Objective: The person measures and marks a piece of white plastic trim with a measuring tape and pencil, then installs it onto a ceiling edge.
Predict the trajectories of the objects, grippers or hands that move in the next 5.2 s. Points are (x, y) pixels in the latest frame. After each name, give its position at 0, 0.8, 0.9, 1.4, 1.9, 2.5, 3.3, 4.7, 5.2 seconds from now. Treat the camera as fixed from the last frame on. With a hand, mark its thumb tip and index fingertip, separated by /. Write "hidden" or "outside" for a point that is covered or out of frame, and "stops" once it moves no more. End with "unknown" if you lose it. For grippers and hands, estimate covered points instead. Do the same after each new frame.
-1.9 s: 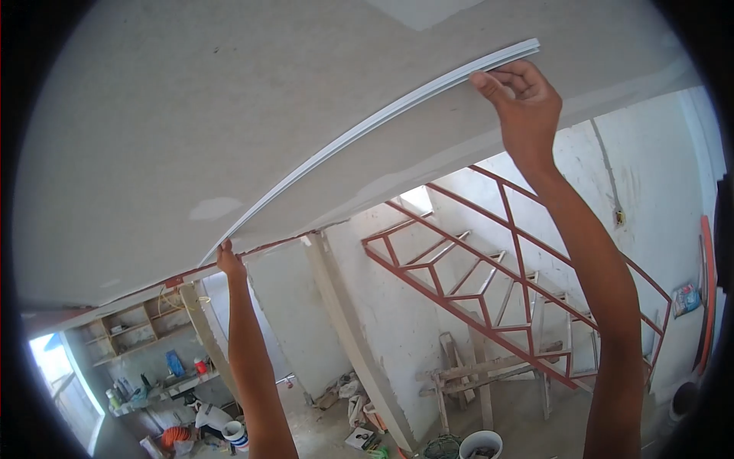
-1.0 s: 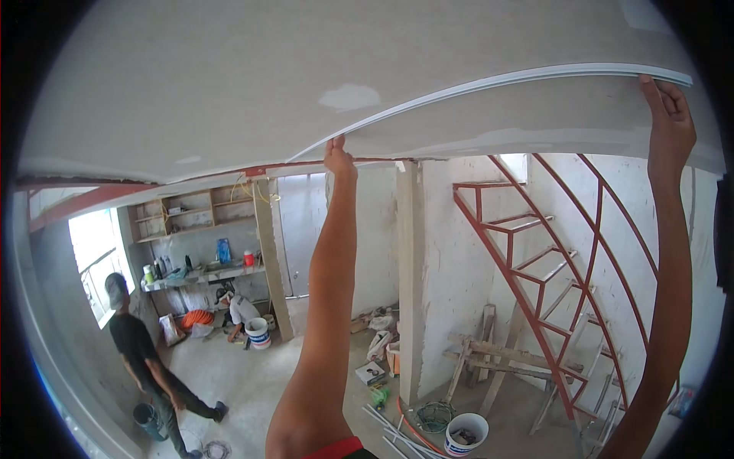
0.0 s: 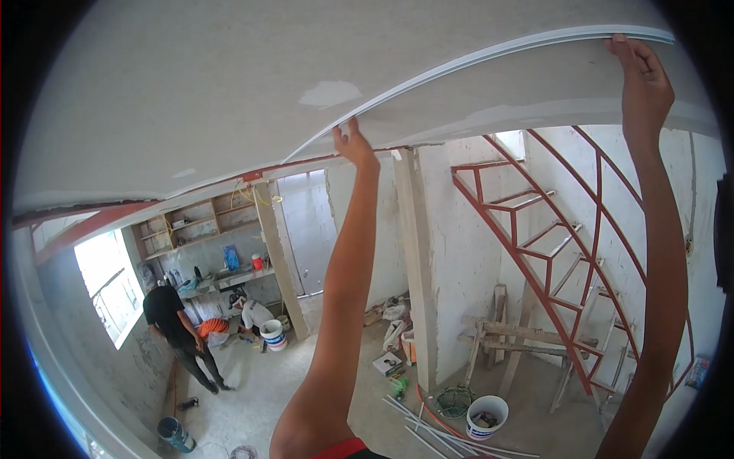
long white plastic trim: (430, 76) (373, 127) (377, 126) (387, 127) (380, 128) (362, 135) (507, 33) (526, 27) (521, 35)
left hand: (351, 117)/(342, 119) (397, 98)/(380, 98) (397, 98)/(381, 99) (398, 99)/(389, 96) (399, 98)/(385, 98) (400, 97)/(386, 98) (399, 93)/(382, 101) (396, 94)/(377, 103) (399, 92)/(383, 102)
right hand: (615, 39)/(618, 42) (597, 50)/(597, 59) (592, 52)/(592, 61) (579, 64)/(578, 71) (569, 62)/(570, 65) (563, 53)/(564, 56) (599, 38)/(601, 51) unknown

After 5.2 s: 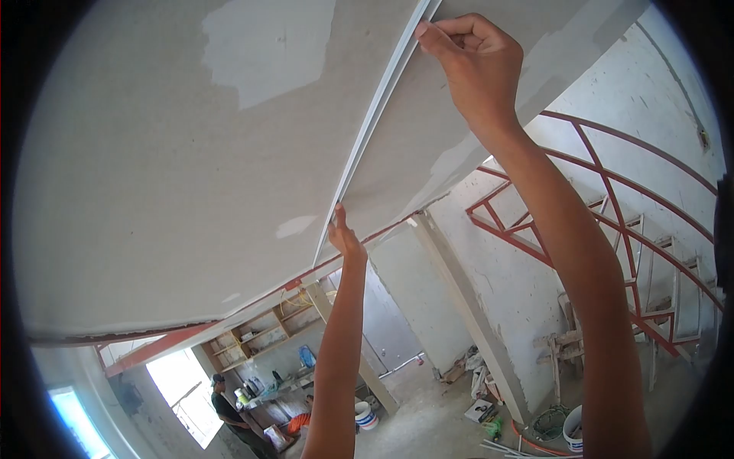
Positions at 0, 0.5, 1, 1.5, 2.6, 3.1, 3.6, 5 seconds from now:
long white plastic trim: (369, 124) (364, 148) (359, 169) (379, 151) (379, 133) (368, 161) (356, 181) (355, 186)
left hand: (337, 205)/(339, 211) (338, 205)/(339, 210) (337, 206)/(337, 213) (340, 206)/(335, 216) (339, 206)/(340, 211) (341, 206)/(331, 220) (339, 207)/(329, 227) (325, 237)/(319, 247)
right hand: (419, 31)/(426, 42) (355, 164)/(364, 167) (348, 178)/(354, 181) (341, 197)/(344, 201) (432, 19)/(442, 18) (372, 124)/(383, 120) (340, 195)/(350, 192) (339, 197)/(347, 195)

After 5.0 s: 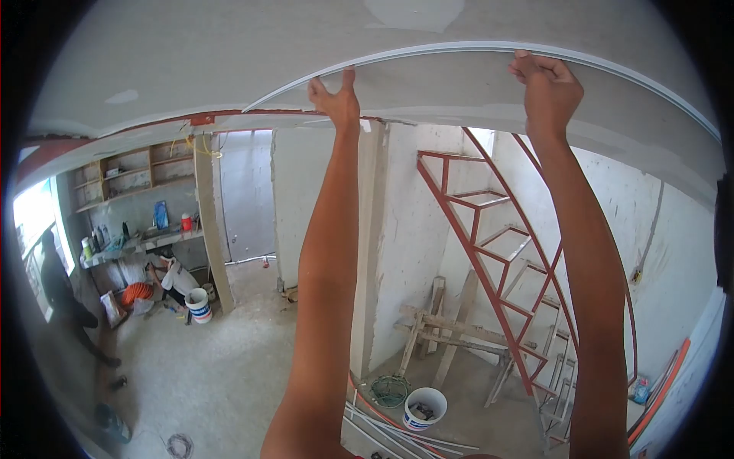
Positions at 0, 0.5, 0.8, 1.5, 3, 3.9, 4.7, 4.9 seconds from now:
long white plastic trim: (442, 47) (477, 48) (497, 50) (546, 52) (392, 68) stops
left hand: (354, 68)/(315, 77) (484, 58)/(400, 62) (505, 58)/(416, 55) (508, 57)/(426, 49) (489, 71)/(392, 69) unknown

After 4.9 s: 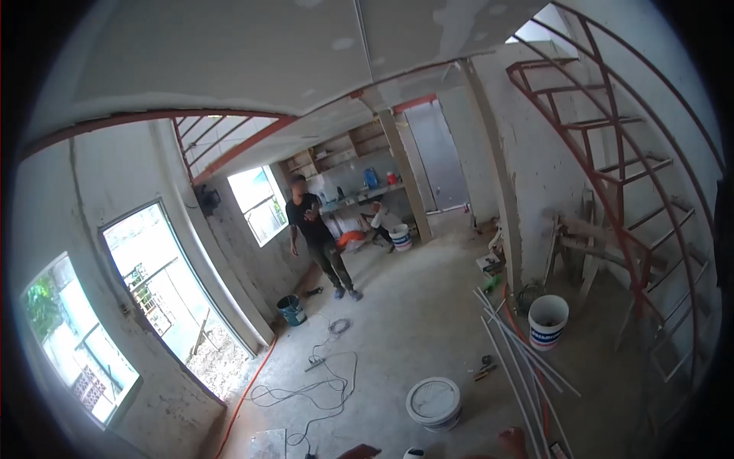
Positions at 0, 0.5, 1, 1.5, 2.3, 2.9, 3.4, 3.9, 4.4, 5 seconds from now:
white lidded bucket: (435, 403) (435, 403) (435, 403) (435, 403) (435, 403) (434, 401) (440, 335) (419, 269) hidden hidden
left hand: (370, 446)/(372, 442) outside/(404, 457) outside outside (385, 446)/(384, 449) (418, 390)/(414, 388) (426, 339)/(422, 340) (413, 238)/(414, 237) (399, 153)/(400, 152) (373, 84)/(376, 82)
right hand: (496, 436)/(501, 435) (524, 430)/(527, 429) (503, 412)/(507, 410) (501, 403)/(506, 401) (460, 394)/(465, 394) (447, 391)/(454, 389) (453, 333)/(459, 331) (454, 239)/(459, 238) (432, 148)/(433, 143) (384, 59)/(383, 57)

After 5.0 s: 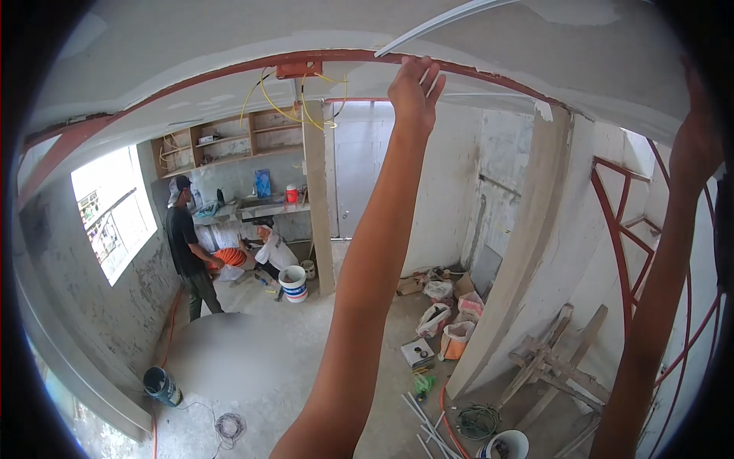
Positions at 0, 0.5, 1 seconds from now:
long white plastic trim: (447, 17) (447, 17) outside
left hand: (408, 60)/(416, 58) (396, 44)/(412, 40) (395, 54)/(404, 52)

